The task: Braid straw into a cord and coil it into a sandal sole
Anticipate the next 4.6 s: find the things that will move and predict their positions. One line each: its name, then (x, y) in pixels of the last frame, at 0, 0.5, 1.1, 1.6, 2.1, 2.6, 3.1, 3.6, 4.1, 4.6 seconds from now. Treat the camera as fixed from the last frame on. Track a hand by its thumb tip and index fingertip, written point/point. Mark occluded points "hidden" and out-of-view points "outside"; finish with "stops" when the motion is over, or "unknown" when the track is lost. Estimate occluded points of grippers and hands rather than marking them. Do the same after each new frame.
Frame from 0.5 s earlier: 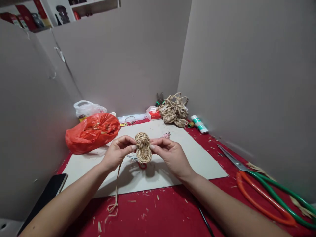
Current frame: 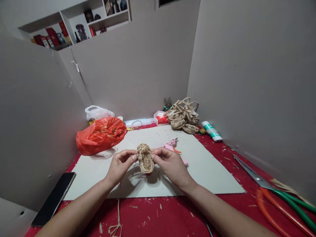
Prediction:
coiled straw sandal sole: (145, 159) (143, 163) (141, 164) (143, 158) (142, 158) (142, 159) (141, 160) (135, 165) (136, 167) (137, 170)
braided straw cord: (118, 205) (119, 202) (116, 200) (117, 197) (123, 199) (134, 196) (138, 197) (135, 203) stops
left hand: (138, 157)/(138, 155) (138, 158)/(139, 158) (139, 158)/(140, 160) (134, 156)/(131, 151) (133, 162)/(139, 157) (134, 159)/(138, 155) (139, 160)/(134, 152) (141, 163)/(141, 159) (141, 164)/(143, 162) (140, 164)/(139, 154)
right hand: (150, 155)/(151, 158) (148, 160)/(149, 162) (147, 163)/(146, 165) (150, 157)/(150, 159) (150, 157)/(152, 158) (149, 157)/(151, 159) (148, 159)/(149, 160) (144, 163)/(145, 163) (144, 164)/(144, 166) (147, 161)/(148, 165)

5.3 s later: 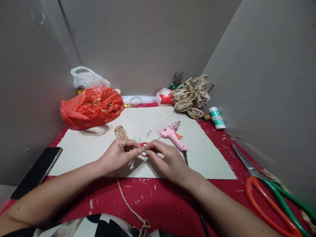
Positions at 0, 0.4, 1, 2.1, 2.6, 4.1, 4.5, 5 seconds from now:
braided straw cord: (122, 195) (120, 194) (120, 194) (119, 195) (118, 195) (116, 200) (112, 203) (102, 182)
left hand: (143, 150)/(146, 155) (143, 149)/(143, 154) (143, 150)/(141, 153) (143, 149)/(142, 152) (144, 151)/(140, 154) (145, 154)/(141, 158) (135, 158)/(137, 163) (109, 134)/(108, 139)
right hand: (148, 152)/(145, 153) (147, 152)/(141, 151) (146, 155)/(140, 150) (151, 151)/(145, 144) (150, 156)/(142, 153) (150, 159)/(141, 158) (135, 155)/(141, 162) (126, 132)/(130, 136)

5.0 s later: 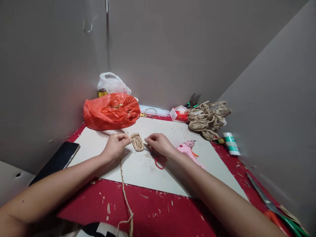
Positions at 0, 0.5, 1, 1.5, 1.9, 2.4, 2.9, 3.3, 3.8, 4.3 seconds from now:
coiled straw sandal sole: (137, 142) (137, 142) (135, 150) (142, 156) (147, 165) (148, 165) (147, 167) stops
braided straw cord: (123, 186) (124, 183) (126, 187) (126, 191) (132, 195) (134, 183) stops
left hand: (135, 139)/(131, 144) (134, 140)/(131, 144) (135, 145)/(134, 147) (140, 150)/(138, 154) (147, 158)/(149, 160) (151, 159)/(153, 162) (149, 160)/(148, 161) (148, 160)/(147, 161) (147, 161)/(146, 162) (148, 159)/(145, 161)
right hand: (145, 140)/(148, 144) (141, 144)/(142, 143) (138, 147)/(140, 145) (144, 151)/(145, 150) (151, 161)/(153, 161) (154, 163)/(155, 161) (152, 165)/(153, 161) (151, 162)/(153, 160) (149, 162)/(152, 162) (152, 157)/(151, 155)

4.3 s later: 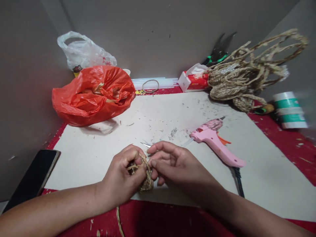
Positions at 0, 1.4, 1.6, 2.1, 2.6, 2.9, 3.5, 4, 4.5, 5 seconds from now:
coiled straw sandal sole: (145, 175) (148, 184) (148, 184) (148, 187) (144, 182) (142, 178) (144, 172) (156, 159) (172, 139) (174, 141)
braided straw cord: (118, 215) (119, 222) (118, 222) (119, 223) (120, 220) (119, 216) (121, 215) (135, 209) (150, 177) (151, 177)
left hand: (144, 164)/(139, 171) (146, 173)/(143, 181) (145, 174)/(143, 182) (148, 178)/(146, 183) (142, 169)/(140, 175) (139, 165)/(136, 170) (141, 162)/(138, 164) (158, 155)/(153, 155) (144, 124)/(148, 115) (159, 129)/(166, 127)
right hand: (148, 164)/(148, 158) (151, 165)/(152, 172) (148, 166)/(152, 173) (149, 170)/(154, 173) (148, 159)/(152, 166) (154, 167)/(146, 168) (143, 181)/(140, 161) (151, 169)/(150, 142) (163, 149)/(157, 129) (162, 150)/(156, 134)

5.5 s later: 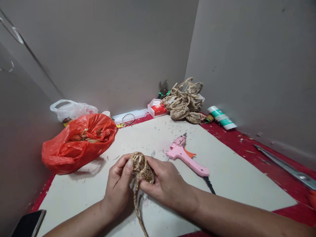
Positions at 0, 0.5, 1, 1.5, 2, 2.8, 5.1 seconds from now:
coiled straw sandal sole: (143, 168) (143, 165) (141, 163) (143, 164) (139, 162) (135, 163) (135, 165)
braided straw cord: (137, 209) (139, 206) (139, 204) (139, 206) (138, 201) (135, 205) (133, 210)
pink hot glue gun: (185, 157) (185, 157) (185, 157) (185, 157) (185, 157) (185, 157) (170, 184)
left hand: (133, 161)/(139, 158) (137, 163)/(144, 159) (135, 160)/(140, 154) (138, 162)/(144, 159) (135, 157)/(140, 155) (138, 158)/(139, 160) (140, 160)/(141, 160)
right hand: (142, 177)/(137, 166) (143, 173)/(142, 170) (140, 174)/(141, 161) (141, 171)/(145, 168) (139, 171)/(141, 164) (142, 161)/(141, 165) (159, 191)/(165, 197)

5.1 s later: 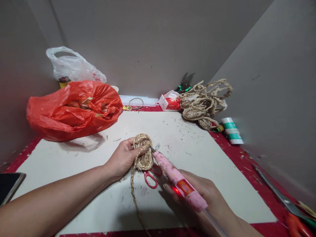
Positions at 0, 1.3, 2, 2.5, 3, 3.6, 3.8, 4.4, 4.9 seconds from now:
coiled straw sandal sole: (143, 152) (145, 150) (154, 158) (160, 166) (160, 167) (158, 162) (159, 164) (160, 167) (155, 159)
braided straw cord: (134, 197) (134, 192) (139, 191) (141, 194) (145, 195) (143, 193) (142, 193) (143, 194) (139, 194)
pink hot glue gun: (179, 180) hidden (197, 147) stops
left hand: (153, 148)/(149, 148) (150, 148)/(149, 148) (158, 155)/(160, 157) (163, 164)/(161, 167) (164, 165)/(163, 168) (164, 159)/(160, 161) (164, 160)/(159, 163) (164, 166)/(158, 169) (159, 155)/(157, 158)

